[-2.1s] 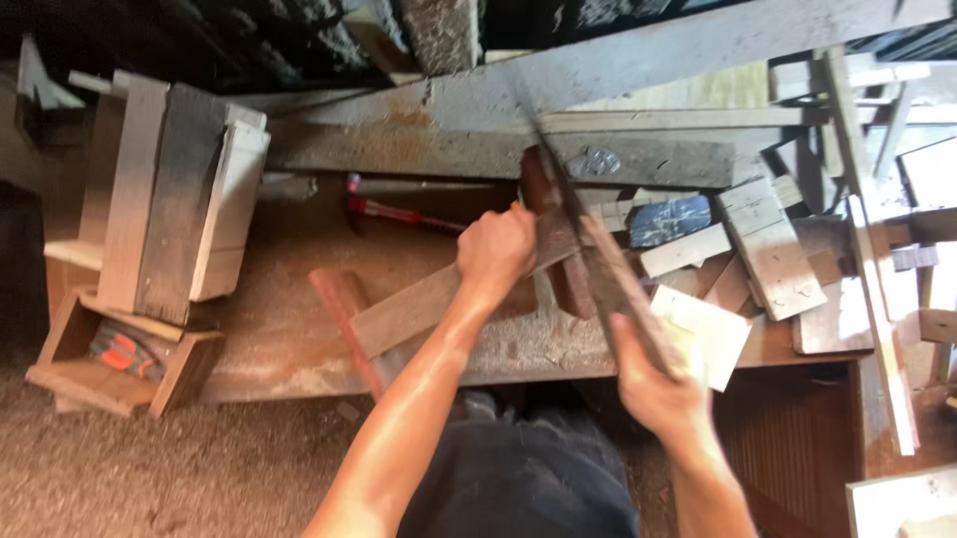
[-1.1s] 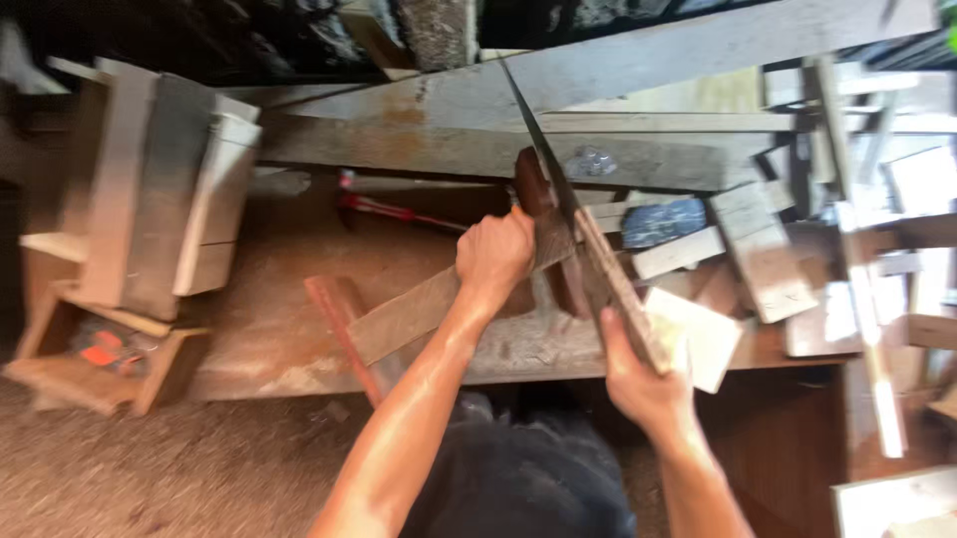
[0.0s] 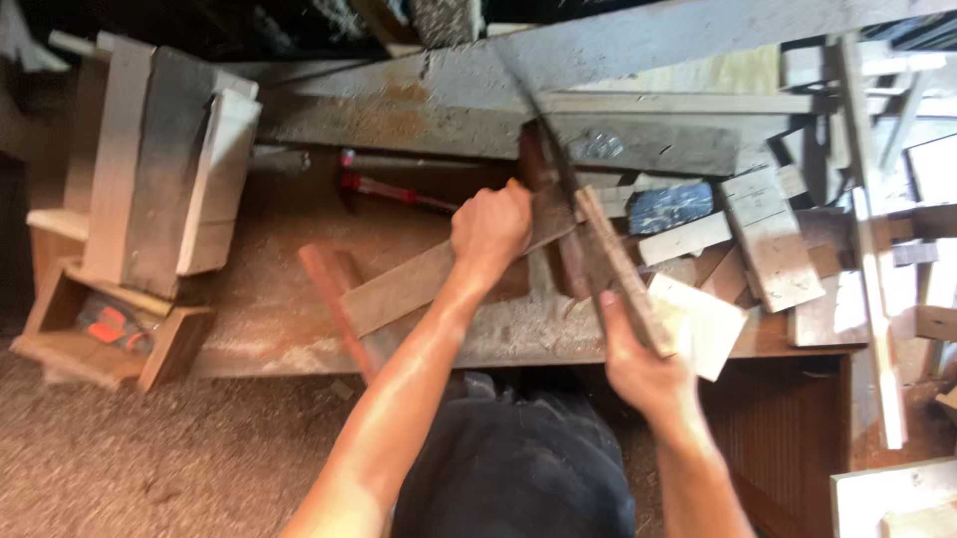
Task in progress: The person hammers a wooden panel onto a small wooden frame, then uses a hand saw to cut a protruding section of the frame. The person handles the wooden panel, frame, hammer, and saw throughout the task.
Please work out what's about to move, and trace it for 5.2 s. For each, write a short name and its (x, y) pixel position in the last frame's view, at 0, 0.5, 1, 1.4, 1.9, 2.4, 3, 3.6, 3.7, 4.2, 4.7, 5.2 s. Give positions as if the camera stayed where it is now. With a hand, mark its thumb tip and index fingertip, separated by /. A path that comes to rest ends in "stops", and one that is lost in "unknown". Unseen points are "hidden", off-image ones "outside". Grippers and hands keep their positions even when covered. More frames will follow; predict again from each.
hand saw with wooden handle: (583, 217) (611, 290) (579, 239) (610, 229) (594, 235) (601, 309) (626, 279) (629, 295) (625, 291) (619, 260) (618, 260) (610, 260)
right hand: (607, 304)/(604, 309) (644, 384)/(643, 371) (584, 339)/(584, 354) (656, 322)/(645, 301) (613, 339)/(612, 329) (642, 434)/(642, 429) (653, 396)/(650, 419) (660, 423)/(655, 418) (660, 428)/(653, 435) (651, 375)/(653, 392) (659, 382)/(653, 389) (645, 377)/(645, 389)

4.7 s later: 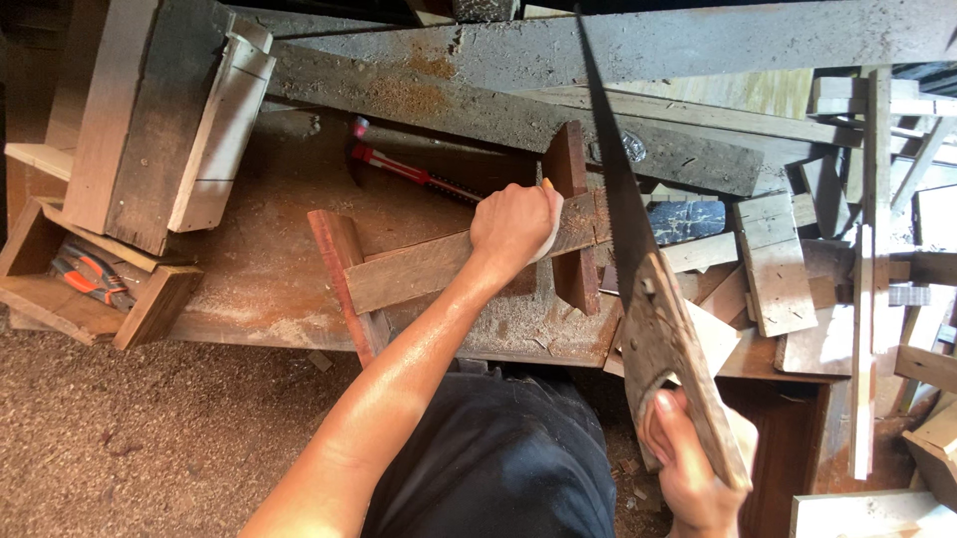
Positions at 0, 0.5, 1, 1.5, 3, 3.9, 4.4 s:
hand saw with wooden handle: (640, 269) (631, 268) (649, 282) (635, 276) (642, 278) (609, 252) (625, 321)
right hand: (667, 397)/(660, 404) (653, 390)/(651, 402) (670, 410)/(667, 422) (659, 403)/(653, 421) (675, 406)/(671, 390) (612, 365)/(614, 355) (630, 431)/(637, 433)

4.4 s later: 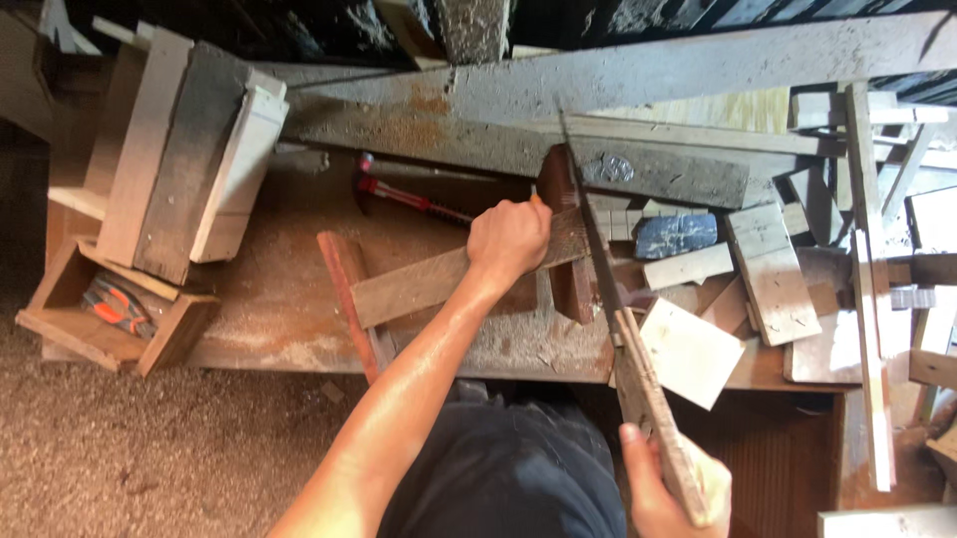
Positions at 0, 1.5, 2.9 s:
hand saw with wooden handle: (616, 321) (618, 301) (624, 280)
right hand: (628, 427)/(636, 430) (640, 405)/(643, 386) (643, 391)/(645, 403)

